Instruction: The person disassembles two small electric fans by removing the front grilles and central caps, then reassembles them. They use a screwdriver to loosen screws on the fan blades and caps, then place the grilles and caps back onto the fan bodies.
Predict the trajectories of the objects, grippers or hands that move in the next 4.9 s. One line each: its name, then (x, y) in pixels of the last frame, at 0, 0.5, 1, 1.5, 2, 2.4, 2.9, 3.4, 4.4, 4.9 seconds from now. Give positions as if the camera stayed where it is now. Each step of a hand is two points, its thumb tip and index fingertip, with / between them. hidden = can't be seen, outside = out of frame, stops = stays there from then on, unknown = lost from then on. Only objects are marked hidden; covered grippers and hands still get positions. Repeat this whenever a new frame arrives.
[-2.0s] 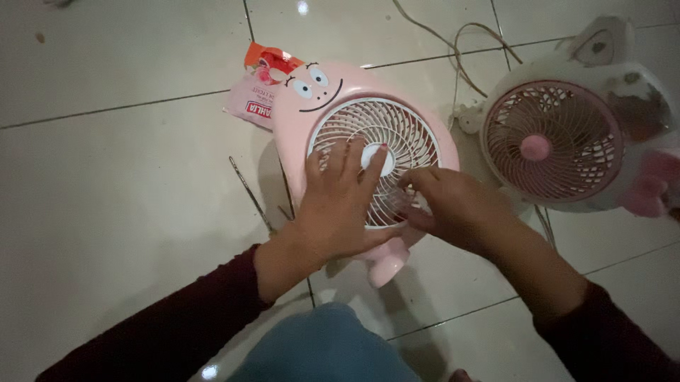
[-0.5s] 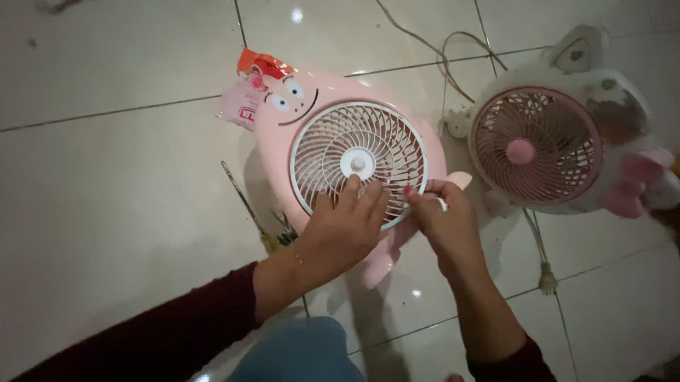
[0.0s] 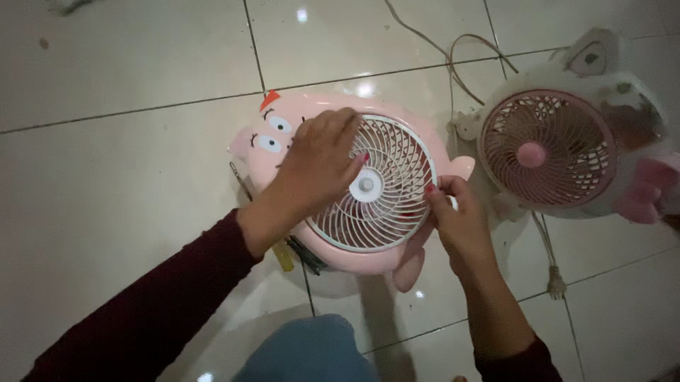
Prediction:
pink cartoon-face fan body: (351, 183) (344, 191) (346, 209) (342, 229) (357, 222) (357, 222) (357, 222) (357, 222) (357, 222) (341, 251)
white round spiral fan grille: (367, 185) (359, 193) (364, 217) (378, 208) (422, 170) (432, 167) (512, 228) (491, 273) (492, 298) (492, 298)
small white fan center cap: hidden (446, 200) (433, 189) (447, 205) (461, 220) (472, 233) (515, 294) (507, 292) (490, 287) (397, 262)
left hand: (363, 160)/(357, 118) (395, 137)/(388, 118) (396, 129)/(372, 132) (368, 126)/(365, 143) (346, 162)/(352, 150) (366, 187)/(362, 158) (457, 229)/(466, 187) (474, 257)/(459, 219) (443, 255)/(454, 221) (315, 250)/(311, 222)
right hand: (432, 187)/(427, 187) (427, 184)/(425, 185) (400, 179)/(423, 181) (440, 165)/(426, 174) (488, 183)/(466, 173) (490, 203)/(472, 191) (562, 275)/(545, 259) (526, 310)/(514, 301) (497, 262)/(502, 252) (365, 255)/(374, 239)

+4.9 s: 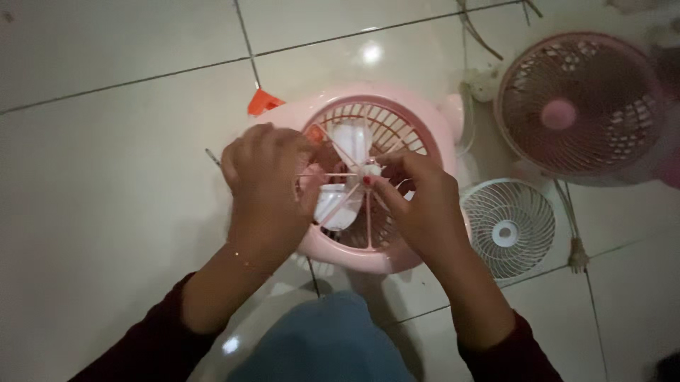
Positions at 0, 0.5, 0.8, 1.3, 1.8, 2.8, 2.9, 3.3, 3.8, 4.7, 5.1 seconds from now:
pink cartoon-face fan body: (345, 178) (339, 155) (338, 140) (336, 129) (336, 129) (336, 129) (336, 129) (351, 131) (352, 128) stops
small white fan center cap: (409, 195) (400, 164) hidden hidden hidden hidden (519, 314) stops
yellow-handled screwdriver: (214, 158) (214, 158) (214, 158) (214, 158) (268, 187) (344, 189) (408, 175) (492, 133) (468, 133) (449, 123) (418, 129)
left hand: (317, 176)/(310, 145) (315, 151)/(323, 143) (314, 143)/(327, 133) (296, 150)/(303, 127) (266, 182)/(265, 158) (297, 207)/(302, 195) (333, 210)/(343, 193) (363, 141)/(378, 113) (367, 133)/(374, 115) (367, 132)/(378, 111) (364, 139)/(373, 121)
right hand: (372, 181)/(381, 164) (358, 160)/(366, 140) (375, 139)/(372, 118) (377, 126)/(368, 114) (305, 192)/(299, 184) (363, 176)/(370, 168) (458, 132)/(452, 134) (583, 110)/(581, 106) (532, 104)/(551, 94) (472, 91)/(492, 100) (443, 126)/(516, 127)

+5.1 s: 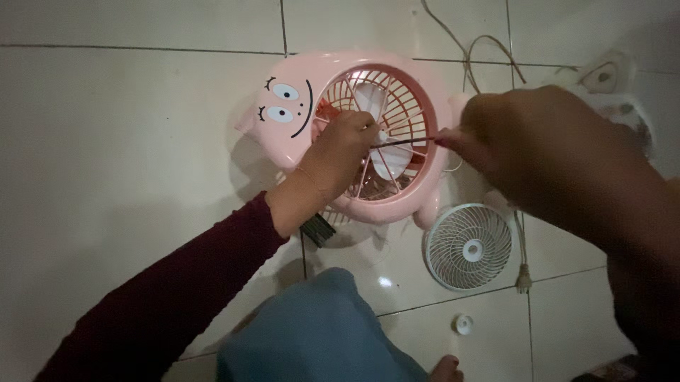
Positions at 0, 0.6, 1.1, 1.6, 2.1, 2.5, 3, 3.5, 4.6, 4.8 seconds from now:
yellow-handled screwdriver: (433, 139) (447, 134) (442, 146) (444, 144) (446, 150) (422, 148) (437, 145) (433, 156) (440, 147) (439, 146)
left hand: (362, 148)/(373, 135) (363, 151)/(374, 138) (370, 148)/(376, 136) (372, 157)/(376, 142) (370, 158)/(376, 141) (372, 158)/(379, 138) stops
right hand: (443, 146)/(496, 157) (483, 139)/(488, 132) (482, 146)/(516, 173) (485, 169)/(480, 138) (451, 150)/(483, 172) (471, 157)/(473, 138) (503, 161)/(498, 142) (498, 169)/(483, 148) (480, 168)/(491, 149) (470, 146)/(492, 149)

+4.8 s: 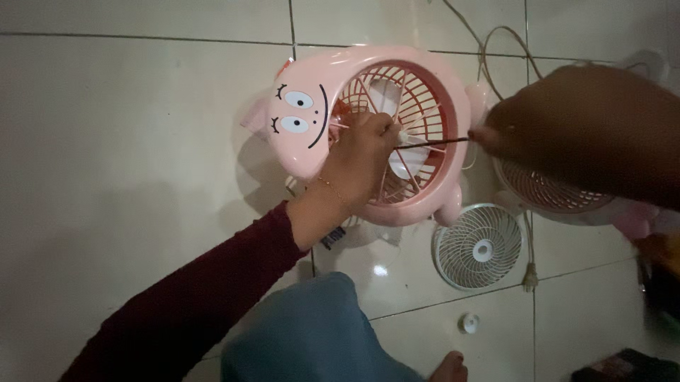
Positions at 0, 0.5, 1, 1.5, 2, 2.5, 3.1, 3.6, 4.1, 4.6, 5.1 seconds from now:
pink cartoon-face fan body: (373, 134) (376, 131) (375, 125) (371, 129) (373, 127) (371, 127) (372, 126) (369, 129) (370, 127) (368, 124) (365, 122)
yellow-handled screwdriver: (465, 139) (453, 152) (489, 131) (486, 132) (492, 170) (548, 166) (525, 182) (500, 175) (490, 168) (482, 137) (477, 126)
left hand: (390, 150)/(397, 129) (388, 147)/(397, 134) (390, 145)/(402, 128) (391, 142)/(395, 127) (381, 147)/(395, 130) (384, 144)/(395, 129) (377, 150)/(390, 127) (379, 154)/(384, 132) (377, 150)/(385, 131) (373, 147)/(382, 134) (371, 143)/(377, 132)
right hand: (495, 139)/(517, 144) (501, 181)/(502, 169) (508, 126)/(512, 125) (510, 130)/(528, 147) (527, 198)/(514, 185) (592, 173)/(573, 187) (575, 192)/(564, 182) (531, 181)/(533, 170) (520, 181)/(533, 164) (500, 136)/(507, 135) (499, 142)/(494, 141)

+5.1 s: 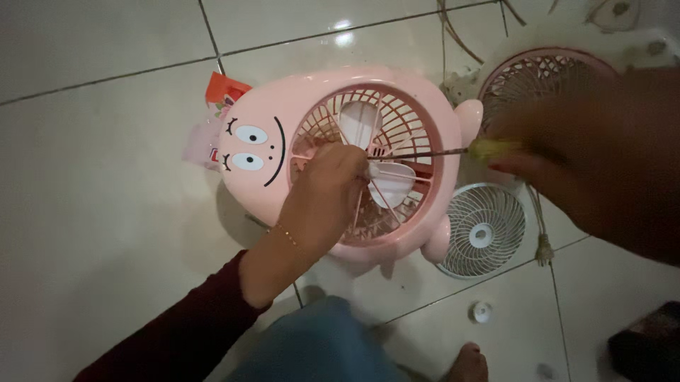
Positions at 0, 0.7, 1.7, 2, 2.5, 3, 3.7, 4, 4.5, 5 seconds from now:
pink cartoon-face fan body: (343, 163) (338, 161) (336, 157) (343, 163) (341, 157) (340, 153) (318, 120) (324, 124) stops
yellow-handled screwdriver: (467, 151) (452, 141) (578, 158) (569, 194) (515, 206) (457, 202) (446, 177) (420, 191) (417, 187) (415, 182)
left hand: (356, 182)/(359, 172) (354, 178)/(358, 170) (355, 172)/(348, 158) (361, 177)/(363, 167) (347, 175)/(358, 156) (338, 188)/(345, 164) (311, 151)/(324, 136) (333, 172)/(345, 145) (449, 203)/(461, 179) (448, 221)/(441, 179)
right hand: (496, 169)/(491, 161) (491, 171)/(516, 163) (582, 170)/(577, 202) (547, 203)/(537, 231) (499, 208)/(475, 219) (437, 201)/(442, 211) (437, 188)/(416, 193) (411, 195)/(406, 190) (452, 208)/(453, 193) (516, 249)/(522, 239)

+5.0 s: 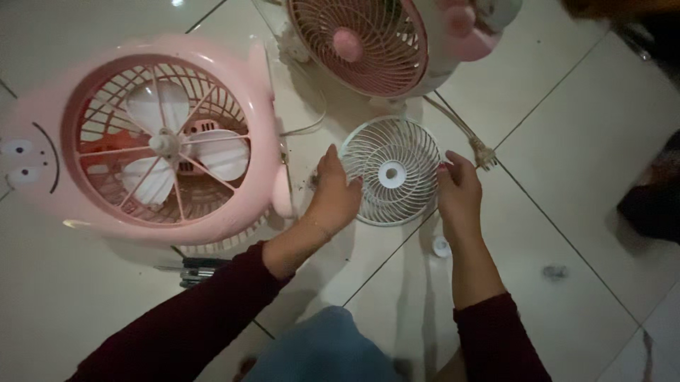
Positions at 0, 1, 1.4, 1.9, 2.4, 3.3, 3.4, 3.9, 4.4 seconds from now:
white round spiral fan grille: (391, 173) (190, 183) (144, 193) (141, 190) (353, 227) stops
small white fan center cap: (441, 246) hidden hidden hidden hidden (463, 226) (465, 225) (482, 213) (417, 216)
left hand: (359, 179)/(331, 143) (163, 214)/(36, 175) (124, 230)/(4, 197) (128, 231)/(40, 190) (152, 219)/(111, 179) (462, 224)/(462, 204) (456, 227)/(458, 219) (481, 229)/(489, 190) (411, 239)/(416, 193)
right hand: (441, 167)/(446, 152) (273, 137)/(263, 112) (219, 144)/(215, 113) (200, 173)/(195, 129) (247, 153)/(241, 131) (475, 229)/(471, 216) (475, 224)/(468, 214) (498, 213)/(490, 204) (442, 204)/(438, 202)

